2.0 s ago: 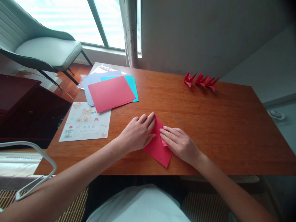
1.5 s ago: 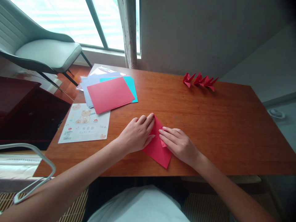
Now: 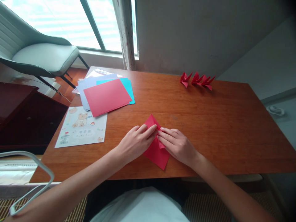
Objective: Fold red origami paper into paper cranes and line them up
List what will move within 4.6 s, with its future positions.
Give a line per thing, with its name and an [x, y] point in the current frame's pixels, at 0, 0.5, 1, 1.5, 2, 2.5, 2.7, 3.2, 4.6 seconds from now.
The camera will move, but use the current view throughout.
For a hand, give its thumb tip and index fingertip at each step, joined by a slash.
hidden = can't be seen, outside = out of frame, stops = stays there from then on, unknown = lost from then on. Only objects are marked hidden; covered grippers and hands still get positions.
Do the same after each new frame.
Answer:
right hand: [164, 142]/[157, 139] [164, 143]/[156, 139] [165, 142]/[157, 139] [167, 133]/[162, 130] [158, 122]/[162, 123] [151, 113]/[156, 114] [150, 108]/[154, 110] [156, 120]/[162, 120] [156, 119]/[159, 118]

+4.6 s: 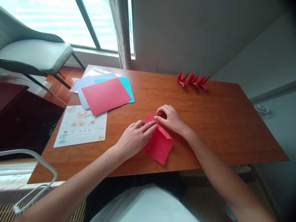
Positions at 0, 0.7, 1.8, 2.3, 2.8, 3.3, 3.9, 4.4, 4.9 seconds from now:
left hand: [149, 135]/[157, 127] [148, 136]/[156, 128] [147, 132]/[143, 119] [149, 128]/[142, 125] [147, 130]/[143, 129] [144, 135]/[147, 119] [141, 139]/[152, 125] [145, 140]/[153, 128] [148, 141]/[153, 128]
right hand: [155, 117]/[158, 116] [151, 110]/[156, 110] [155, 136]/[154, 124] [158, 137]/[155, 127] [157, 136]/[154, 127] [153, 133]/[149, 123] [154, 124]/[148, 117] [156, 123]/[150, 113] [157, 125]/[150, 116]

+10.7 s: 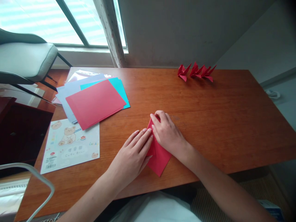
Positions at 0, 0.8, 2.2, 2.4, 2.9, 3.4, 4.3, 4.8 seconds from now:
right hand: [156, 126]/[150, 115] [155, 125]/[151, 114] [153, 125]/[151, 114] [154, 124]/[151, 114] [153, 122]/[152, 112] [149, 124]/[151, 111] [151, 114]/[152, 103] [146, 130]/[147, 108]

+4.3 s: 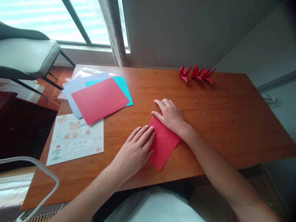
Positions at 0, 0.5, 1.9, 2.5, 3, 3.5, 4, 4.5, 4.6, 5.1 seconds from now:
partly folded red origami paper: [160, 140] [160, 140] [161, 140] [154, 148] [151, 143] [152, 144] [149, 149] stops
left hand: [152, 148]/[156, 134] [152, 149]/[156, 134] [150, 148]/[155, 133] [136, 132]/[137, 121] [143, 139]/[148, 131] [144, 138]/[147, 125] [146, 138]/[148, 124] stops
right hand: [153, 112]/[154, 102] [148, 127]/[149, 107] [160, 100]/[157, 95] [157, 127]/[154, 123] [161, 130]/[164, 132] [166, 135]/[164, 130] [162, 146]/[151, 140] [162, 148]/[149, 143] stops

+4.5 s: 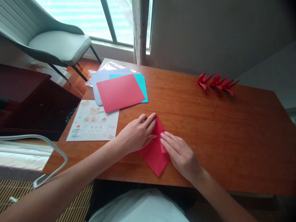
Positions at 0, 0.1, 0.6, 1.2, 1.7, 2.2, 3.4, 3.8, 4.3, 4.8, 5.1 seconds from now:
left hand: [156, 135]/[157, 121] [156, 135]/[157, 122] [156, 134]/[157, 122] [155, 134]/[156, 122] [155, 134]/[155, 123] [155, 134]/[156, 120] [154, 134]/[156, 122] [155, 134]/[157, 121] [154, 134]/[156, 120] [157, 143]/[159, 127] [158, 144]/[158, 126]

